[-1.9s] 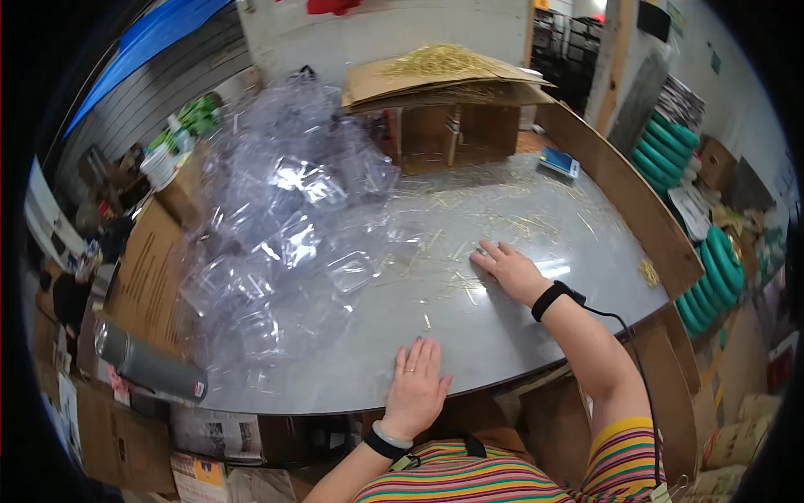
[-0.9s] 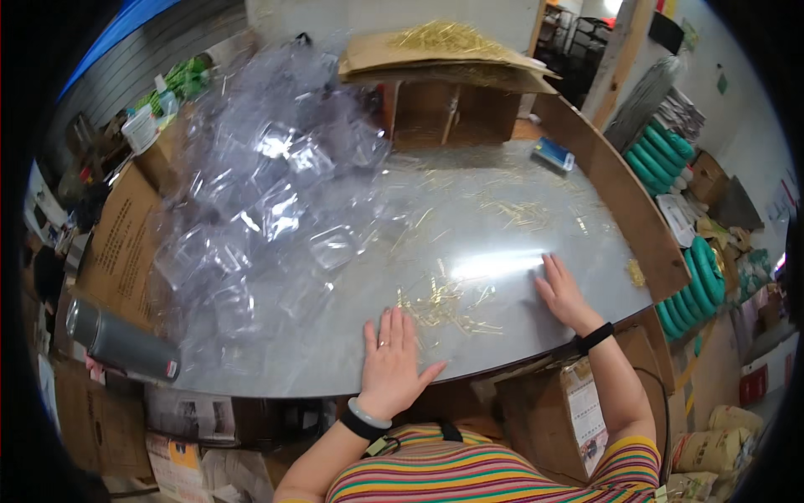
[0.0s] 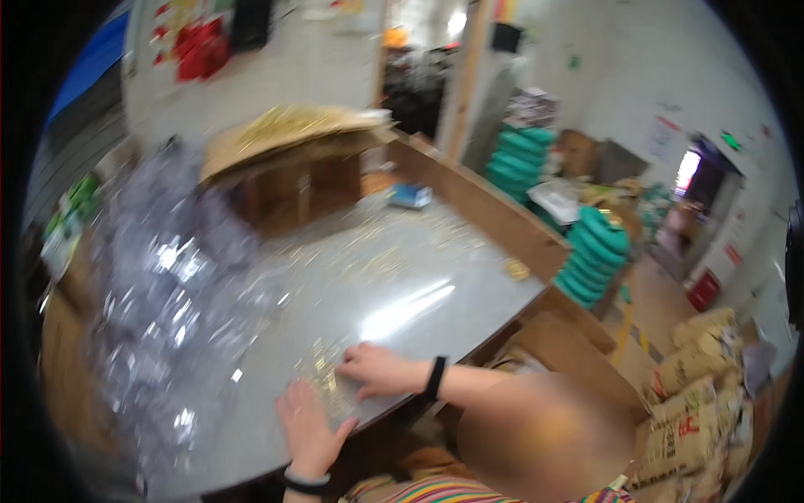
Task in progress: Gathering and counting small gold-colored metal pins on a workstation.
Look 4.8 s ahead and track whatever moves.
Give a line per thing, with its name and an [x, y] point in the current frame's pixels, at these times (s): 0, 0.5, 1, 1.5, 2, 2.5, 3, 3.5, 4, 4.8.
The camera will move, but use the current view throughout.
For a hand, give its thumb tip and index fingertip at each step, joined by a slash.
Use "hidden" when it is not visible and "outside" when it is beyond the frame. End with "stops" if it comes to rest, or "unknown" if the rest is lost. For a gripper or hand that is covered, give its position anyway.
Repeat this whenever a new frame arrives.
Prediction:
bunch of gold pins: [324, 373] [342, 381] [344, 387] [347, 390] [347, 386] [347, 397] [330, 404] [324, 411] [337, 399] [337, 402]
left hand: [355, 422]/[306, 385] [354, 409]/[321, 379] [352, 411]/[313, 379] [356, 418]/[323, 381] [353, 413]/[330, 380] [349, 414]/[325, 380] [320, 428]/[301, 403] [327, 433]/[285, 399] [342, 415]/[325, 384] [339, 421]/[324, 389]
right hand: [361, 397]/[338, 370] [341, 331]/[328, 328] [372, 403]/[372, 363] [381, 408]/[371, 399] [357, 354]/[356, 346] [359, 396]/[334, 379] [357, 422]/[346, 371] [364, 414]/[342, 383] [354, 402]/[339, 382] [360, 412]/[343, 381]

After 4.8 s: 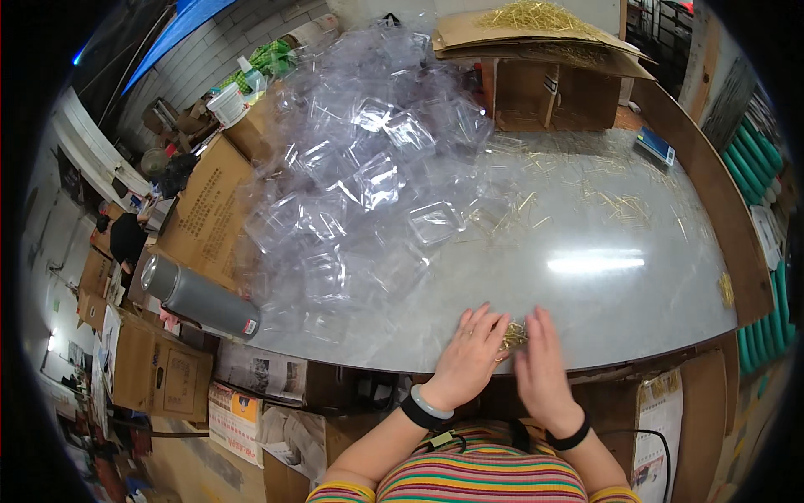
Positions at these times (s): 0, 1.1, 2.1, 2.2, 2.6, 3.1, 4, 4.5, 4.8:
bunch of gold pins: [511, 334] [477, 345] [494, 340] [497, 340] [496, 345] [474, 346] [474, 346] [474, 346] [472, 338]
clear plastic box: hidden [482, 217] [482, 217] [488, 211] [497, 260] [473, 350] [474, 377] [466, 393] [464, 394]
left hand: [499, 353]/[505, 315] [470, 364]/[469, 327] [485, 348]/[492, 318] [489, 349]/[496, 321] [489, 350]/[499, 328] [467, 326]/[480, 310] [473, 351]/[490, 338] [457, 371]/[474, 361] [463, 371]/[468, 368]
right hand: [526, 356]/[530, 317] [508, 360]/[495, 339] [536, 277]/[515, 254] [526, 238]/[509, 224] [533, 273]/[530, 268] [532, 341]/[505, 332] [505, 370]/[489, 352] [510, 353]/[513, 327] [495, 350]/[490, 325]

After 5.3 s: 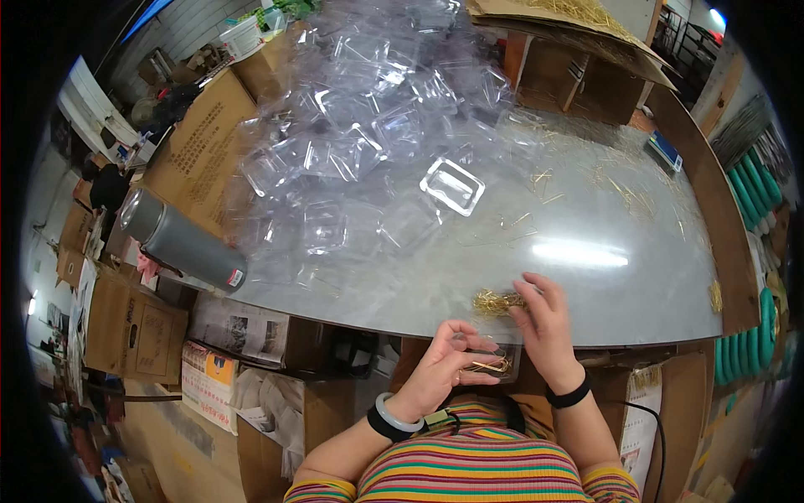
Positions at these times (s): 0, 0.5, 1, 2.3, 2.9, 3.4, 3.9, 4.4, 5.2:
bunch of gold pins: [496, 303] [499, 304] [499, 304] [485, 311] [476, 353] [485, 317] [505, 314] [508, 310] [509, 308]
clear plastic box: [489, 361] [486, 353] [486, 351] [473, 372] [479, 358] [486, 320] [503, 314] stops
left hand: [469, 346]/[474, 329] [465, 327]/[480, 324] [469, 329]/[482, 324] [449, 348]/[475, 351] [456, 327]/[478, 326] [492, 341]/[482, 286] [487, 336]/[489, 292] [496, 337]/[494, 293] [496, 342]/[493, 293]
right hand: [514, 313]/[519, 288] [495, 343]/[501, 333] [494, 348]/[493, 339] [504, 324]/[496, 300] [492, 361]/[488, 343] [497, 324]/[497, 308] [484, 353]/[485, 347] [492, 350]/[497, 343] [492, 346]/[488, 330]

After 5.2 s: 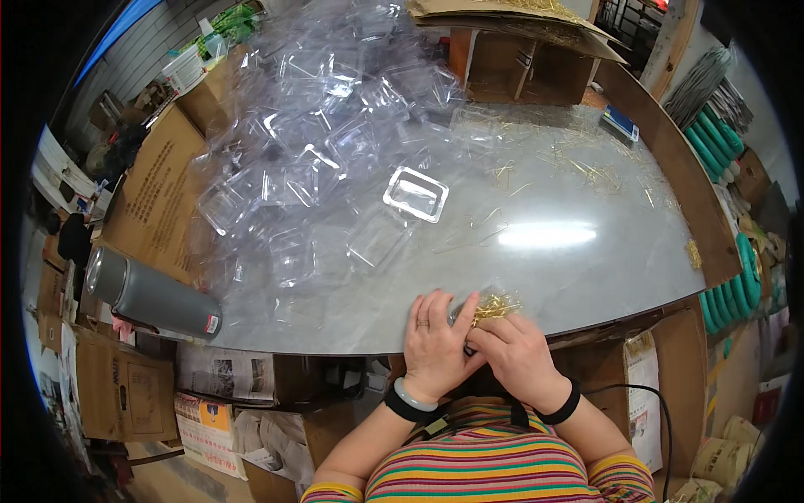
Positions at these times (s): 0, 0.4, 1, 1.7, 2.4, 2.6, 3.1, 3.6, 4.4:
bunch of gold pins: [495, 308] [488, 310] [490, 317] [485, 317] [485, 322] [484, 321] [484, 320] [479, 314] [470, 317]
clear plastic box: [491, 311] [488, 313] [493, 318] [487, 317] [486, 322] [486, 320] [484, 321] [479, 315] [467, 317]
left hand: [486, 342]/[475, 295] [492, 338]/[476, 294] [494, 343]/[480, 303] [483, 337]/[479, 304] [480, 342]/[477, 304] [478, 341]/[475, 303] [476, 341]/[474, 306] [475, 340]/[471, 306] [467, 341]/[462, 312]
right hand: [484, 348]/[478, 333] [499, 338]/[508, 296] [524, 312]/[515, 307] [514, 315]/[513, 295] [506, 301]/[505, 296] [500, 312]/[500, 295] [487, 342]/[492, 308] [494, 321]/[492, 283] [651, 194]/[667, 199]

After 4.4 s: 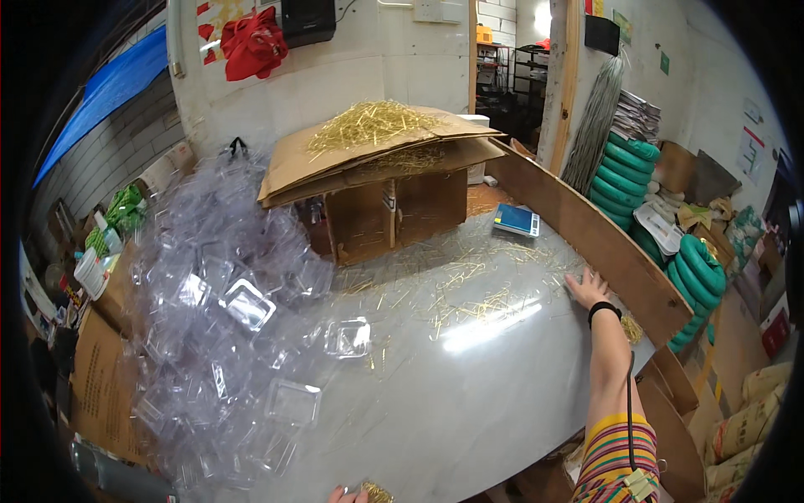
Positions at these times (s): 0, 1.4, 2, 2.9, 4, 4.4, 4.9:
bunch of gold pins: [376, 493] hidden [368, 481] [364, 484] outside outside outside
clear plastic box: [373, 493] hidden hidden [364, 484] outside outside outside
loose gold pins: [484, 299] [484, 299] [479, 336] [465, 338] [403, 405] [359, 466] [359, 466]
left hand: outside/[366, 491] outside/[357, 498] outside/[359, 496] outside/[360, 497] outside/[368, 486] outside/[342, 482] outside/[355, 485]
right hand: [565, 278]/[585, 270] [538, 270]/[555, 257] [524, 309]/[538, 296] [453, 278]/[466, 247] [434, 480]/[432, 437] [394, 497]/[383, 473] [391, 502]/[386, 495]

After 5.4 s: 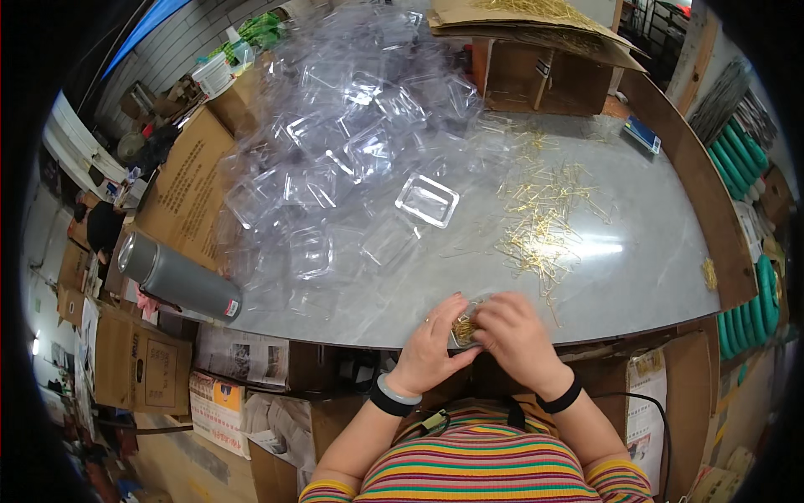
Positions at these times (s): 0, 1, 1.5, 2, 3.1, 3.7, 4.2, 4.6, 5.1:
bunch of gold pins: [464, 329] [425, 283] stops
clear plastic box: [466, 327] [425, 284] stops
small bunch of gold pins: hidden [509, 260] [500, 277] [490, 290] [491, 299] [487, 310] stops
left hand: [474, 349]/[467, 302] [465, 346]/[469, 328] [464, 335]/[461, 301] [471, 329]/[465, 292] [484, 321]/[492, 294] [481, 326]/[481, 283] [483, 324]/[484, 300] [484, 326]/[487, 298] [479, 320]/[481, 288]
right hand: [482, 333]/[481, 317] [490, 322]/[501, 281] [498, 316]/[507, 290] [499, 316]/[493, 296] [509, 259]/[490, 240] [502, 319]/[493, 303] [505, 270]/[514, 263] [488, 282]/[485, 272] [541, 237]/[531, 236]

